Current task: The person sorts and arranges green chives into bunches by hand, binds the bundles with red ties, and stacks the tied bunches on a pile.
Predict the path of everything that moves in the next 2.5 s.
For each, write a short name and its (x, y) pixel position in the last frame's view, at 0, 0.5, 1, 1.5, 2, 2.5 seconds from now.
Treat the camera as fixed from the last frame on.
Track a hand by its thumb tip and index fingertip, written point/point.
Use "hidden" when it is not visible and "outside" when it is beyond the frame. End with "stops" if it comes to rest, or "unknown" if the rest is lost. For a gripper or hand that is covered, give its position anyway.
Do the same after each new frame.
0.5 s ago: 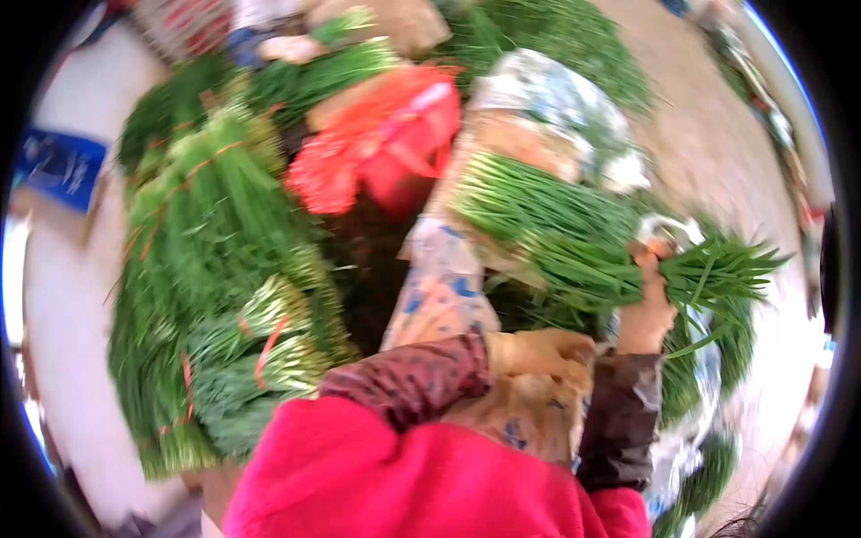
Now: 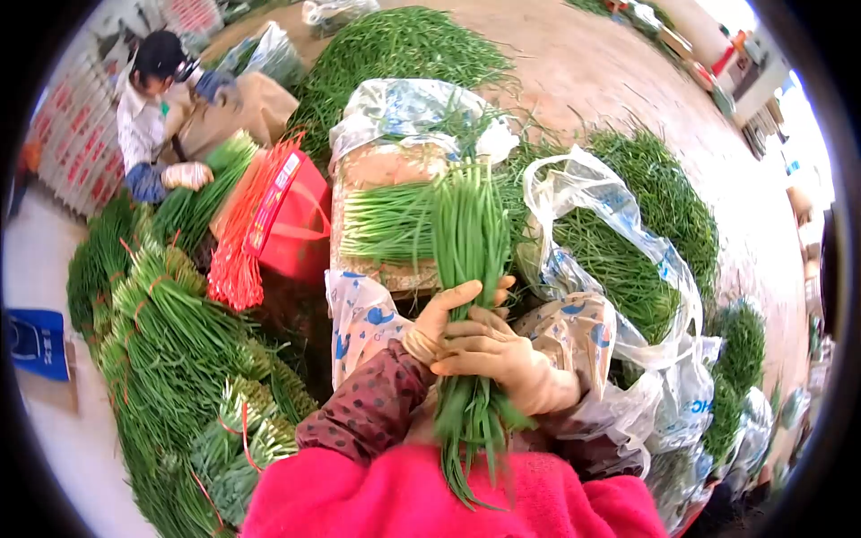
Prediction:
bunch of green chives: (471, 296) (459, 312) (442, 356) (427, 367) (415, 347) (411, 344)
left hand: (476, 286)/(502, 284) (441, 353)/(458, 346) (425, 397)/(436, 395) (425, 395)/(429, 380) (405, 392)/(416, 376) (401, 389)/(415, 376)
right hand: (471, 389)/(458, 362) (562, 283)/(493, 257) (513, 269)/(502, 272) (452, 326)/(461, 290) (567, 234)/(558, 235) (488, 300)/(478, 278)

